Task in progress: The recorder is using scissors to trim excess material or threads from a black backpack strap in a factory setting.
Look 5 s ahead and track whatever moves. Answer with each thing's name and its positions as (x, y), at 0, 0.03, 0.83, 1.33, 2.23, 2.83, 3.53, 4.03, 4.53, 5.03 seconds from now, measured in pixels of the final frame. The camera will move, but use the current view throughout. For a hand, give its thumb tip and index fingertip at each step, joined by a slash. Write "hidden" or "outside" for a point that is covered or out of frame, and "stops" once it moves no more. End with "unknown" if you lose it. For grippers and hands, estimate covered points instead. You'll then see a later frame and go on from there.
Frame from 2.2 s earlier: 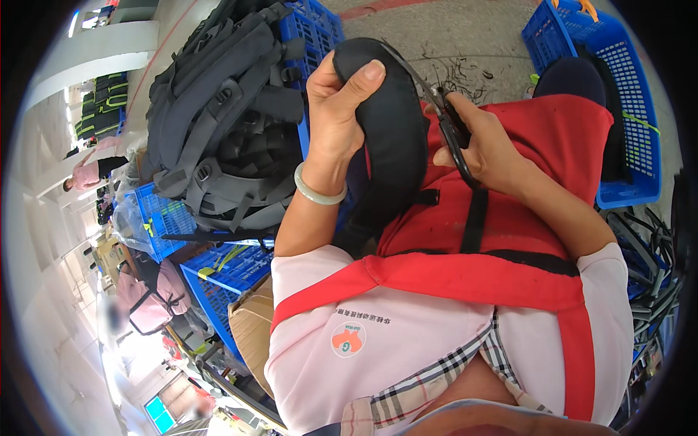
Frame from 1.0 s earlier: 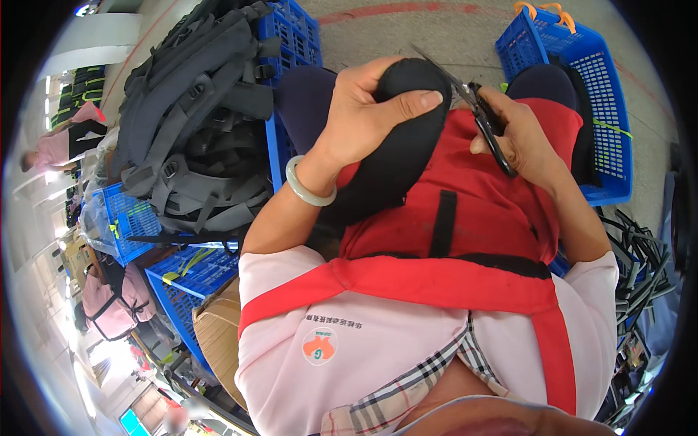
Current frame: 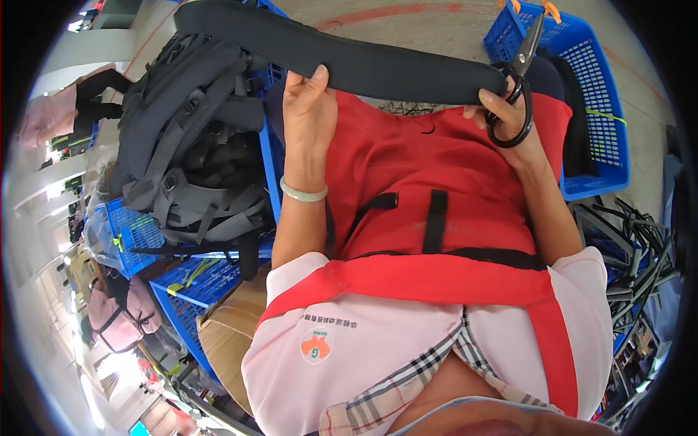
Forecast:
black-handled metal scissors: (518, 72) (517, 73) (501, 71) (456, 71) (450, 49) (612, 111) (565, 121) (549, 48) (549, 50) (555, 54)
black padded backpack strap: (344, 63) (340, 66) (279, 31) (368, 75) (326, 42) (548, 60) (569, 101) hidden hidden hidden
left hand: (315, 72)/(310, 50) (314, 72)/(310, 51) (319, 50)/(313, 40) (339, 53)/(335, 37) (339, 38)/(334, 16) (441, 52)/(449, 39) (415, 107)/(423, 99) (294, 87)/(291, 77) (183, 142)/(182, 140) (171, 190)/(169, 216)
right hand: (483, 91)/(476, 86) (481, 92)/(476, 88) (483, 82)/(489, 80) (462, 101)/(457, 78) (451, 85)/(461, 66) (598, 110)/(606, 116) (554, 125)/(559, 131) (541, 58)/(547, 53) (543, 56)/(551, 50) (549, 59)/(557, 51)

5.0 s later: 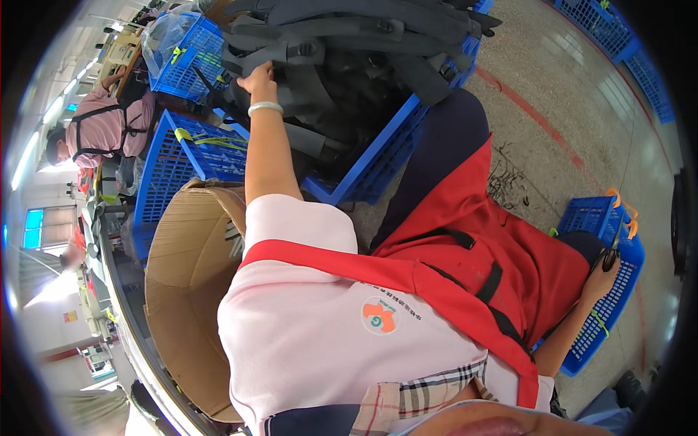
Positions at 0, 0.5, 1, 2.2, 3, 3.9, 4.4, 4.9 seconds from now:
black-handled metal scissors: (612, 253) (596, 227) (539, 194) (531, 194) (528, 203) (527, 205) (536, 203) (538, 201)
black padded backpack strap: (273, 57) (282, 45) (516, 128) (523, 134) (520, 144) (520, 146) (524, 147) (530, 144)
left hand: (270, 59)/(241, 76) (288, 46)/(298, 36) (488, 97)/(526, 121) (527, 139)/(529, 127) (524, 151)/(525, 142) (524, 154)/(527, 145) (528, 163)/(532, 153) (534, 158)/(539, 141)
right hand: (606, 252)/(614, 253) (583, 231)/(588, 227) (515, 201)/(523, 199) (507, 223)/(535, 195) (505, 224)/(529, 204) (506, 227)/(525, 206) (515, 223)/(534, 207) (514, 224)/(535, 205)

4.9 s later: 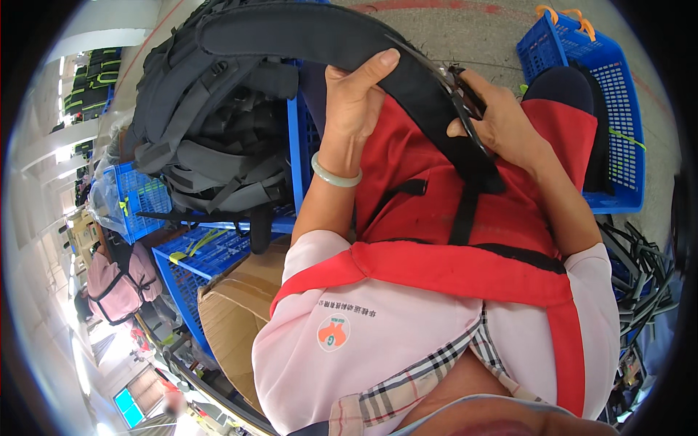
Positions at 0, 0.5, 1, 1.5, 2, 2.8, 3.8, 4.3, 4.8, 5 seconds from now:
black-handled metal scissors: (452, 86) (461, 86) (462, 70) (468, 59) (466, 46) (467, 38) (468, 48) stops
black padded backpack strap: (376, 50) (382, 49) (386, 39) (388, 31) (390, 27) (391, 23) (394, 32) stops
left hand: (394, 57)/(381, 39) (401, 60)/(392, 42) (395, 45)/(382, 28) (398, 37)/(387, 19) (388, 31)/(378, 12) (389, 19)/(374, 1) (382, 23)/(369, 5) (366, 18)/(356, 2) (358, 16)/outside (358, 16)/outside
right hand: (441, 131)/(456, 91) (448, 119)/(464, 91) (453, 109)/(473, 84) (461, 94)/(479, 75) (463, 90)/(484, 63) (459, 89)/(473, 42) (462, 91)/(475, 51) (463, 102)/(475, 57) (467, 99)/(478, 65) (467, 95)/(481, 60)

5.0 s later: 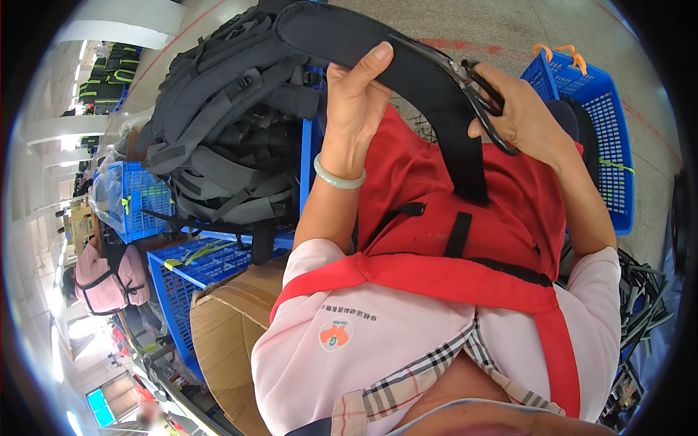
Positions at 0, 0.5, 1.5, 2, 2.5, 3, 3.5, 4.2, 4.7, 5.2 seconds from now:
black-handled metal scissors: (465, 85) (461, 80) (465, 90) (465, 87) (466, 91) (460, 82) (454, 77) (461, 81) (454, 65) outside
black padded backpack strap: (409, 69) (413, 71) (410, 70) (413, 71) (412, 72) (414, 70) (412, 73) (411, 69) (419, 68) (429, 1)
left hand: (384, 49)/(377, 34) (391, 53)/(384, 38) (387, 56)/(378, 37) (391, 55)/(383, 39) (385, 57)/(376, 39) (392, 57)/(385, 35) (397, 61)/(390, 40) (375, 47)/(365, 29) (385, 41)/(377, 27) outside
right hand: (465, 121)/(478, 92) (455, 129)/(468, 78) (462, 127)/(473, 97) (461, 128)/(469, 89) (462, 128)/(474, 94) (452, 127)/(465, 78) (453, 137)/(462, 70) (457, 125)/(471, 87) (451, 108)/(462, 68) (442, 9)/(469, 7)

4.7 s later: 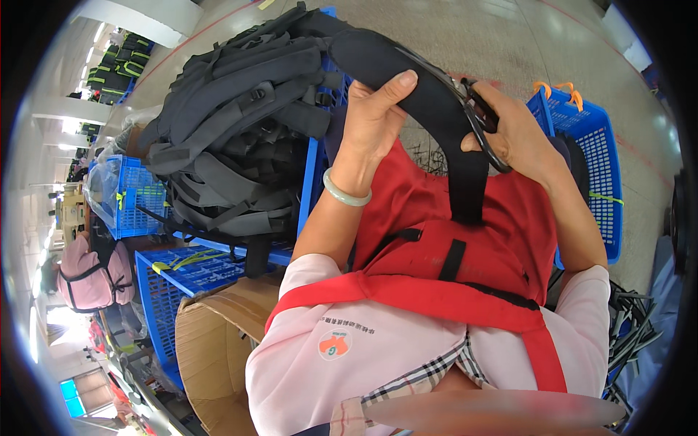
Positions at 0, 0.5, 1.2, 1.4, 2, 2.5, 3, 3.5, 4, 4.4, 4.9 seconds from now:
black-handled metal scissors: (465, 102) (485, 31) (563, 94) (590, 123) (542, 135) (499, 131) (491, 133) (489, 158) (479, 164) (479, 167) (485, 172)
black padded backpack strap: (434, 104) (451, 42) (507, 108) (471, 79) (416, 78) (408, 69) (400, 73) (413, 85) (411, 89) stops
left hand: (407, 75)/(401, 61) outside (475, 108)/(448, 61) (420, 95)/(407, 86) (433, 81)/(424, 64) (463, 118)/(459, 106) (463, 136)/(461, 121) (441, 128)/(438, 114) (442, 134)/(441, 121) stops
right hand: (458, 143)/(471, 106) (461, 50)/(484, 50) (535, 86)/(545, 85) (569, 109)/(567, 121) (510, 132)/(506, 131) (473, 148)/(476, 140) (469, 145)/(474, 142) (481, 199)/(492, 168) (475, 212)/(491, 174) (472, 208)/(488, 182) (474, 218)/(490, 178)

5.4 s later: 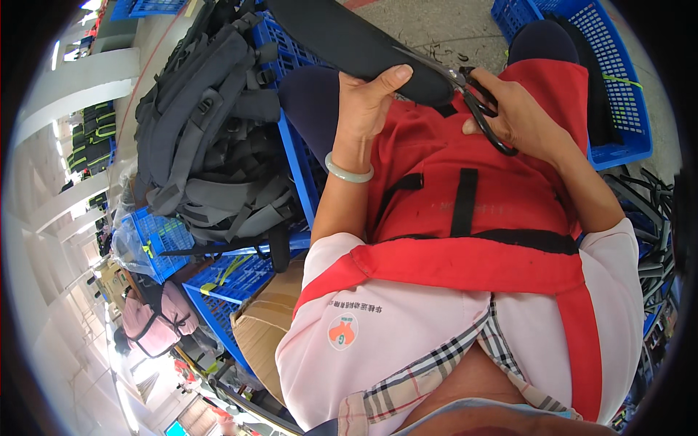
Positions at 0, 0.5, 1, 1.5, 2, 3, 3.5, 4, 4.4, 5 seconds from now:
black-handled metal scissors: (460, 84) (458, 83) (459, 84) (466, 88) (466, 87) (476, 76) (476, 103) (469, 98) (455, 97) (456, 64)
black padded backpack strap: (336, 36) (336, 36) (333, 36) (359, 46) (350, 47) (349, 48) (350, 53) (352, 50) (358, 38) (384, 68)
left hand: (408, 71)/(396, 57) (402, 72)/(392, 57) (407, 70)/(395, 55) (388, 62)/(382, 50) (391, 73)/(384, 55) (385, 72)/(376, 54) (393, 81)/(384, 61) (398, 83)/(392, 63) (404, 80)/(403, 67) (371, 53)/(372, 39)
right hand: (462, 127)/(478, 98) (476, 151)/(473, 79) (460, 128)/(477, 99) (467, 110)/(478, 89) (472, 136)/(472, 87) (471, 114)/(475, 83) (483, 156)/(487, 110) (467, 140)/(481, 112) (463, 122)/(465, 106) (472, 106)/(468, 73)

